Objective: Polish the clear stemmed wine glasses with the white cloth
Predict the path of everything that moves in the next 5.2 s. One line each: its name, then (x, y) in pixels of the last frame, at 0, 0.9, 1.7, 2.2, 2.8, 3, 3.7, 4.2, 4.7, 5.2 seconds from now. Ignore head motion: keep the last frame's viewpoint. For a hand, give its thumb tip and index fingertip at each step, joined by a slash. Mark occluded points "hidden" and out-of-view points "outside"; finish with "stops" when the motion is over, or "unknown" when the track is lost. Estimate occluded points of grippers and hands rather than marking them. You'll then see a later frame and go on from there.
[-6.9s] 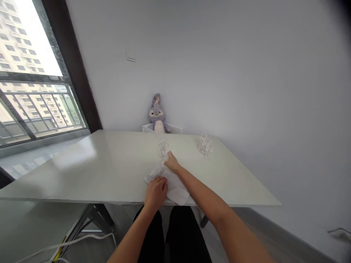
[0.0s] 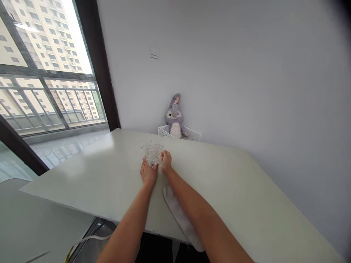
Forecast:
white cloth: (180, 216) (177, 161) (260, 175) (221, 198) (188, 167) (221, 168) (228, 211) (229, 228) (189, 226) outside
clear stemmed wine glass: hidden (156, 161) (156, 161) (156, 161) (156, 161) (156, 161) (153, 160) (177, 190) (185, 212) (209, 262)
left hand: (156, 164)/(144, 158) (164, 195)/(155, 181) (168, 197)/(167, 193) (171, 199)/(169, 193) (168, 197)/(167, 191) (166, 196)/(164, 190) (145, 161)/(152, 160) (169, 182)/(173, 179) (189, 212)/(185, 195) outside/(205, 236)
right hand: (165, 151)/(162, 151) (178, 166)/(176, 159) (253, 174)/(257, 171) (227, 225)/(222, 205) (189, 173)/(188, 165) (218, 174)/(218, 168) (226, 235)/(223, 214) (250, 229)/(236, 220) (216, 244)/(204, 219) outside/(205, 259)

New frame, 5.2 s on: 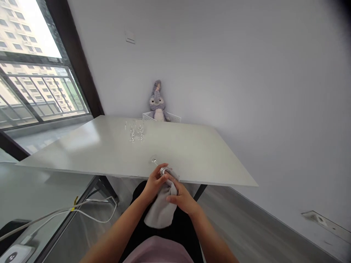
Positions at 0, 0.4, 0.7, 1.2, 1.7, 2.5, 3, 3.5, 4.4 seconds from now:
white cloth: (163, 205) (167, 194) (159, 203) (159, 209) (168, 209) (181, 188) (168, 181) (167, 185) (166, 190)
clear stemmed wine glass: (166, 170) (166, 178) (163, 179) (161, 180) (162, 179) (173, 186) (166, 185) (173, 169) (159, 173)
left hand: (168, 176)/(168, 166) (167, 184)/(168, 170) (164, 185)/(166, 171) (164, 185)/(168, 172) (163, 188)/(167, 173) (165, 191)/(168, 184) (161, 185)/(160, 189) (167, 178)/(167, 170) (165, 164)/(164, 155)
right hand: (165, 198)/(165, 173) (169, 190)/(166, 180) (162, 198)/(159, 185) (163, 197)/(160, 185) (166, 193)/(162, 184) (182, 192)/(174, 187) (165, 197)/(162, 187) unknown

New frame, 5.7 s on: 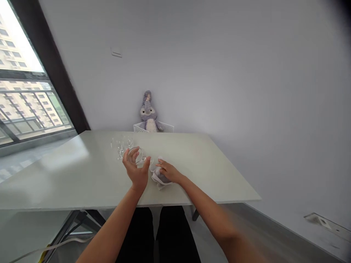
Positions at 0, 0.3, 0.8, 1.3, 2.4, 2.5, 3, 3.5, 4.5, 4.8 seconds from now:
white cloth: (161, 178) (162, 175) (162, 175) (162, 175) (162, 172) (171, 171) (159, 163) (160, 168) (162, 165) (164, 168)
clear stemmed wine glass: (138, 158) (153, 157) (190, 144) (194, 141) stops
clear stemmed wine glass: (131, 145) (131, 145) (131, 145) (131, 145) (132, 147) (139, 149) (154, 160) (152, 157) (154, 161) (156, 157)
left hand: (149, 158)/(129, 149) (161, 157)/(144, 146) (146, 162)/(141, 157) (146, 164)/(142, 159) (128, 149)/(133, 149) (133, 149)/(137, 151) (154, 158)/(153, 155) (156, 159)/(152, 153) (153, 157)/(154, 154) (159, 161)/(158, 153)
right hand: (161, 170)/(157, 166) (157, 163)/(158, 157) (187, 148)/(187, 150) (192, 147)/(193, 148) (164, 172)/(164, 174) (173, 165)/(171, 167) (163, 164)/(162, 158) (156, 161)/(155, 163) (154, 169)/(152, 166) (164, 157)/(159, 162)

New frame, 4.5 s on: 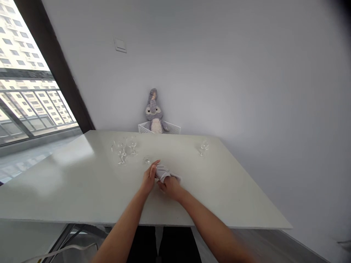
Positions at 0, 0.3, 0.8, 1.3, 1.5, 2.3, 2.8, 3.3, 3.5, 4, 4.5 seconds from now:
white cloth: (167, 175) (169, 180) (169, 182) (178, 170) (175, 173) (174, 167) (161, 163) (161, 177) (158, 182) (153, 176) (150, 184)
clear stemmed wine glass: (159, 169) (161, 165) (162, 166) (168, 165) (169, 169) (169, 171) (160, 161) (159, 169) (155, 172) (134, 168) (160, 176)
left hand: (157, 166)/(159, 161) (164, 171)/(163, 161) (164, 173)/(163, 160) (159, 171)/(162, 162) (163, 174)/(164, 169) (166, 177)/(166, 177) (158, 170)/(157, 164) (157, 166)/(159, 160) (155, 165)/(156, 160) (139, 163)/(131, 160) unknown
right hand: (158, 181)/(156, 176) (169, 167)/(164, 171) (169, 167)/(166, 172) (170, 173)/(170, 175) (171, 173)/(172, 175) (171, 167)/(172, 170) (164, 164)/(159, 163) (163, 169)/(161, 171) (159, 174)/(157, 177) (149, 193)/(150, 182) (159, 176)/(159, 172)

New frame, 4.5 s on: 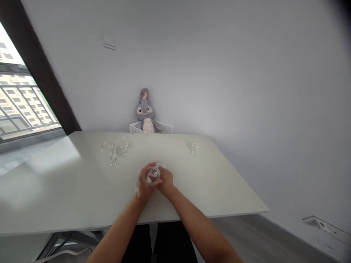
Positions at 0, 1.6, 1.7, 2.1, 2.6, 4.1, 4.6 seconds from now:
white cloth: (143, 183) (143, 183) (143, 183) (142, 184) (169, 165) (162, 183) (163, 180)
clear stemmed wine glass: (154, 174) (197, 151) stops
clear stemmed wine glass: (113, 156) (113, 156) (113, 156) (114, 156) (141, 153) (156, 164) (157, 162)
right hand: (152, 174)/(152, 171) (195, 167)/(197, 167) (189, 170)/(188, 168) (152, 176)/(154, 172) (177, 153)/(178, 154) (164, 164)/(159, 164) (162, 165)/(159, 164)

